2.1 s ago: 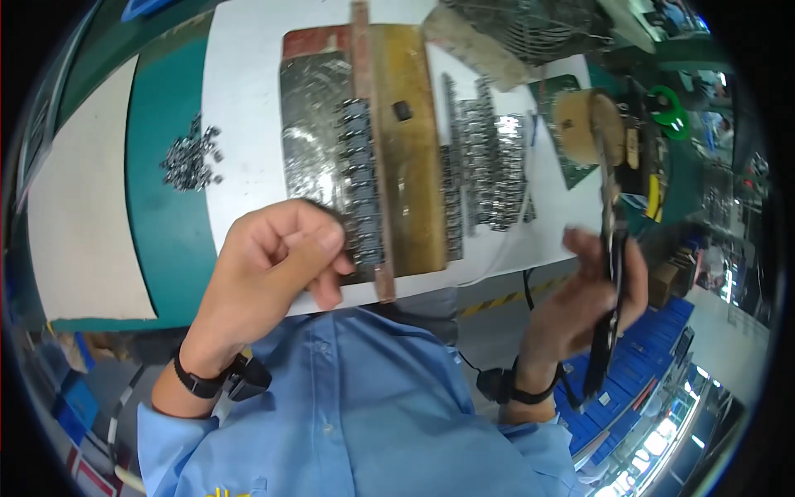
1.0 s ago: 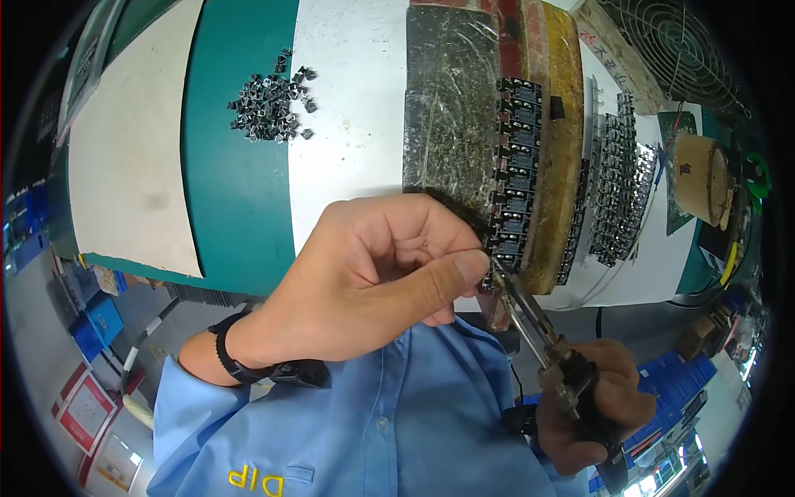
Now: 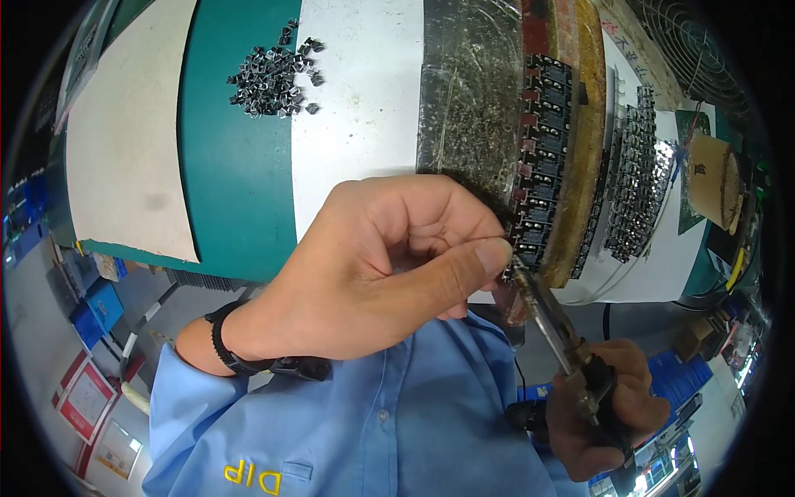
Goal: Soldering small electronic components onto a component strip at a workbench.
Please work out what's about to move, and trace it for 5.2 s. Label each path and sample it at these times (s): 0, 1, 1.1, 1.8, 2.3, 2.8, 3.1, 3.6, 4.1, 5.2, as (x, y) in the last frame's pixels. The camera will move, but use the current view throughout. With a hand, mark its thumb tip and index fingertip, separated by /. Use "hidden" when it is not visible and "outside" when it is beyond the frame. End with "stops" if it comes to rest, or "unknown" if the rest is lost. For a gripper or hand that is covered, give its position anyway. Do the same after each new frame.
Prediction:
black soldering iron with solder feed tube: (593, 374) (611, 286) (609, 284) (628, 316) (630, 314) (640, 315) (636, 339) (611, 338) (559, 322) (586, 307)
small black electronic component: (313, 108) (313, 108) (313, 108) (313, 108) (313, 108) (341, 138) (361, 161) (401, 209) (460, 366) (485, 367)
left hand: (494, 255)/(489, 258) (483, 226)/(483, 240) (480, 227)/(479, 239) (449, 248)/(458, 245) (296, 142)/(288, 123) (337, 116)/(331, 102) (319, 121)/(315, 111) (378, 203)/(399, 208) (434, 347)/(457, 351) (458, 354)/(476, 346)
right hand: (593, 479)/(625, 391) (510, 373)/(583, 341) (511, 376)/(585, 334) (538, 389)/(607, 355) (548, 398)/(616, 349) (563, 425)/(627, 346) (563, 440)/(623, 366) (506, 413)/(594, 375) (455, 363)/(524, 392) (507, 376)/(579, 361)

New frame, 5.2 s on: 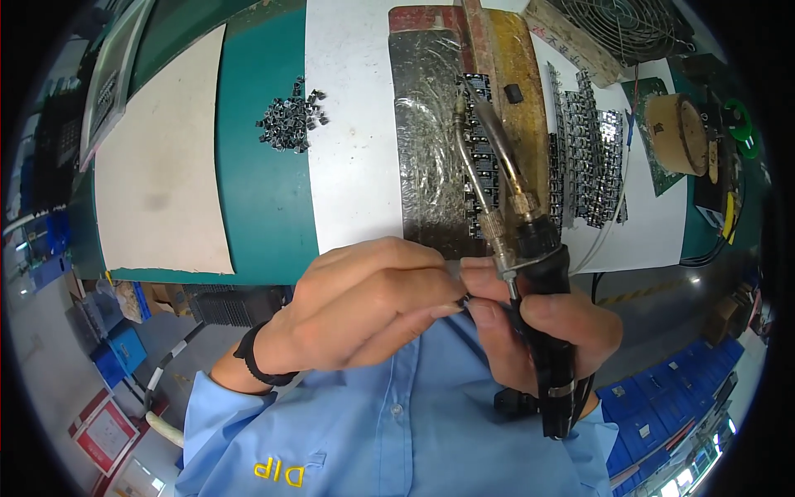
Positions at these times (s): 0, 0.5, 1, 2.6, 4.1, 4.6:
black soldering iron with solder feed tube: (538, 242) (550, 237) (598, 241) (566, 333) (567, 330) (696, 239)
small black electronic component: (463, 302) hidden hidden (475, 233) stops
left hand: (445, 303)/(452, 284) (435, 281)/(427, 263) (450, 230)/(448, 237) (467, 230)/(460, 236) (465, 233)/(463, 236) (445, 236)/(446, 238)
right hand: (493, 323)/(536, 279) (503, 319)/(553, 287) (537, 315)/(585, 264) (566, 438)/(599, 344) (575, 430)/(595, 337) (702, 282)/(700, 239)

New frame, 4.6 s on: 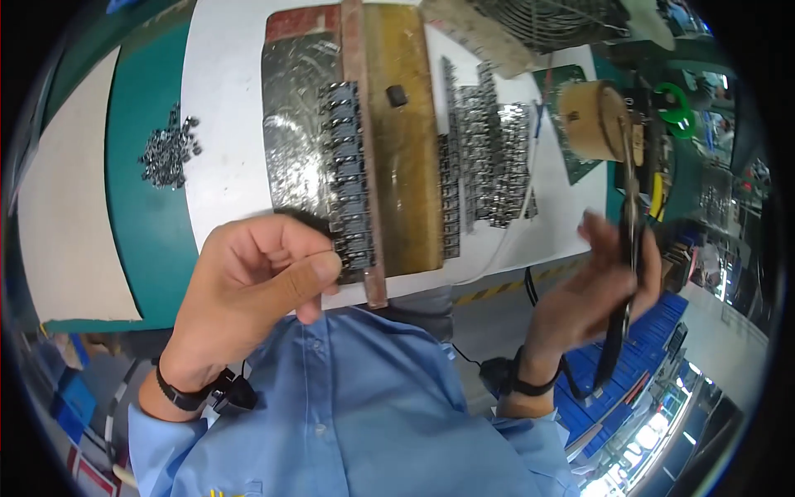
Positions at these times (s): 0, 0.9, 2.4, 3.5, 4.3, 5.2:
black soldering iron with solder feed tube: (631, 236) (488, 352) (521, 348) (502, 356) (546, 270) (518, 294)
black circuit board component strip: (347, 176) (347, 176) (347, 176) (347, 176) (369, 168) (348, 217)
left hand: (332, 263)/(335, 263) (349, 263)/(346, 263) (356, 258)/(353, 258) unknown
right hand: (640, 283)/(636, 234) (511, 451)/(526, 362) (552, 433)/(548, 345) (523, 462)/(539, 362) (536, 401)/(583, 323) (393, 339)/(436, 372)

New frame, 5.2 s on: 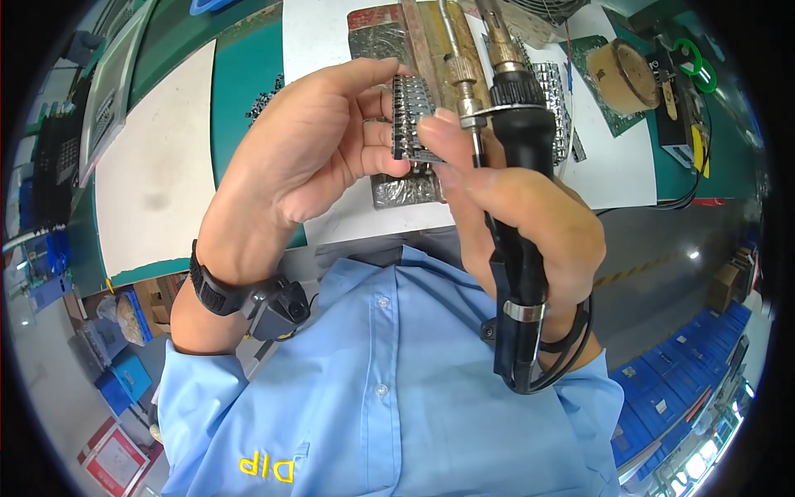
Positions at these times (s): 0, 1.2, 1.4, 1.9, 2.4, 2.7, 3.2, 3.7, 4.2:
black soldering iron with solder feed tube: (522, 124) (536, 130) (536, 117) (526, 141) (520, 127) (510, 125) (522, 120) (527, 127) (506, 132)
black circuit board component strip: (414, 119) (414, 128) (413, 130) (426, 139) (424, 154) (413, 157) (415, 161) (417, 170) (409, 154)
left hand: (392, 70)/(429, 79) (374, 70)/(395, 74) (375, 78)/(389, 80) (396, 96)/(402, 72) (392, 106)/(397, 98) (385, 107)/(392, 101) (366, 109)/(386, 104) (361, 115)/(390, 101) (374, 100)/(384, 88)
right hand: (448, 192)/(472, 171) (458, 200)/(483, 195) (459, 194)/(480, 185) (470, 199)/(501, 184) (458, 200)/(483, 187) (457, 205)/(477, 188) (466, 218)/(479, 187) (454, 232)/(472, 195) (448, 223)/(474, 200)

